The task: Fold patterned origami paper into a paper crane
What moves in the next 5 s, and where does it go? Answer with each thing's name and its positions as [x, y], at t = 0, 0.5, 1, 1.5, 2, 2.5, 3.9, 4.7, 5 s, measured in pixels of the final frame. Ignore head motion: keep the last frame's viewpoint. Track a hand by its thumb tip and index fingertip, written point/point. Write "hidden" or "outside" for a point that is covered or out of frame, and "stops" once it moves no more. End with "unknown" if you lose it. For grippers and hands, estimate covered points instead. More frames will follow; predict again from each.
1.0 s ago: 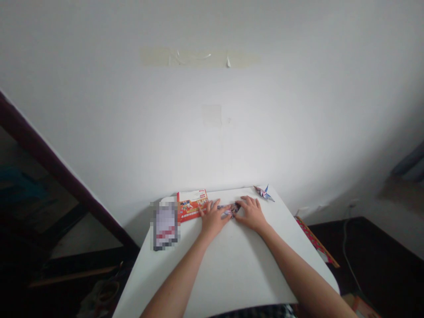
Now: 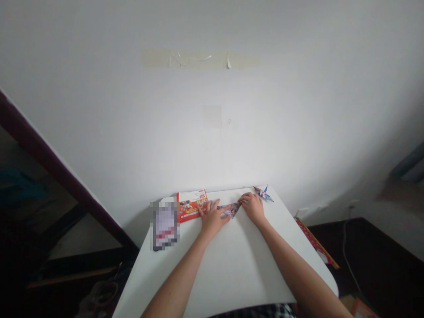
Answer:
patterned origami paper being folded: [231, 209] [230, 209] [231, 212] [233, 214] [236, 201] [231, 205] stops
right hand: [244, 202]/[239, 202] [239, 207]/[235, 203] [237, 212]/[233, 206] [238, 210]/[236, 210] [239, 201]/[241, 204] [234, 205]/[234, 208] stops

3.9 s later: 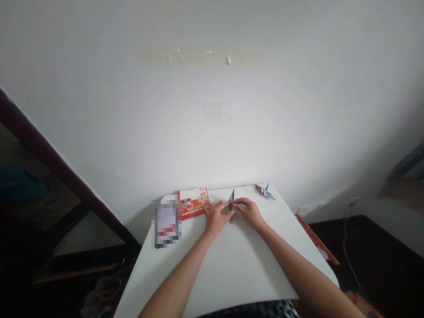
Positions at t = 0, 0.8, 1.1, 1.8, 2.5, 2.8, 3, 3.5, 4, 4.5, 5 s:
left hand: [232, 212]/[231, 204] [231, 211]/[231, 204] [231, 210]/[231, 204] [227, 208]/[229, 201] [223, 209]/[227, 206] [228, 212]/[226, 207] stops
right hand: [234, 205]/[233, 204] [234, 205]/[233, 204] [235, 205]/[233, 203] [242, 206]/[236, 196] [240, 210]/[231, 208] [240, 210]/[231, 209] [240, 211]/[231, 209] [237, 209]/[232, 207] stops

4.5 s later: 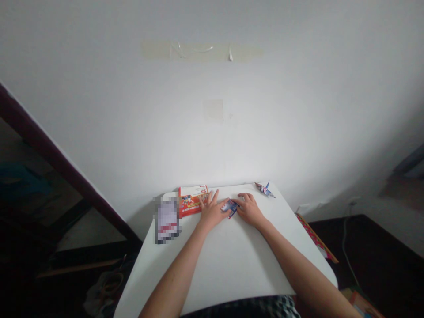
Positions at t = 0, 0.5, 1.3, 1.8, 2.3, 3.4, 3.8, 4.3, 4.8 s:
left hand: [230, 211]/[230, 200] [230, 211]/[229, 199] [231, 210]/[228, 199] [230, 211]/[228, 200] [235, 214]/[232, 200] [233, 214]/[229, 205] [231, 213]/[226, 210] [229, 215]/[223, 214] [230, 212]/[230, 203]
right hand: [238, 207]/[231, 200] [235, 208]/[231, 199] [238, 208]/[241, 209] [239, 205]/[239, 204] [237, 206]/[233, 201] stops

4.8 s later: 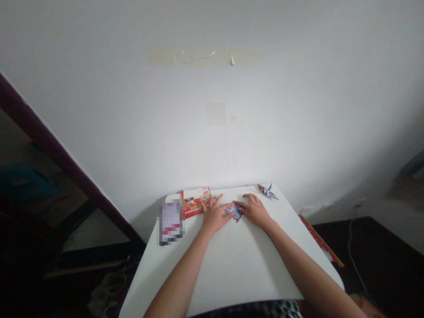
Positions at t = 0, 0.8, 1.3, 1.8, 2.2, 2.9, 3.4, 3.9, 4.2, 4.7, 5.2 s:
right hand: [240, 208]/[235, 202] [245, 210]/[243, 207] [246, 207]/[242, 206] [246, 207]/[242, 206] [244, 205]/[242, 206] [245, 207]/[242, 206] [245, 209]/[242, 207] [246, 209]/[240, 203] [245, 210]/[241, 208] stops

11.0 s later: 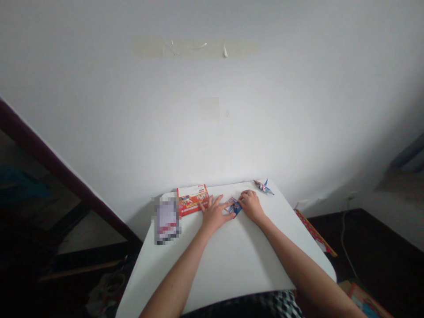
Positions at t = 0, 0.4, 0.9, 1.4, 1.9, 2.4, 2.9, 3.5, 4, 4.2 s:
right hand: [240, 200]/[238, 201] [239, 200]/[238, 198] [240, 200]/[237, 199] [237, 204]/[236, 200] [236, 206]/[237, 200] [237, 210]/[237, 200] [237, 210]/[236, 201] [235, 213]/[236, 201] [234, 218]/[235, 202] [235, 212]/[235, 202]

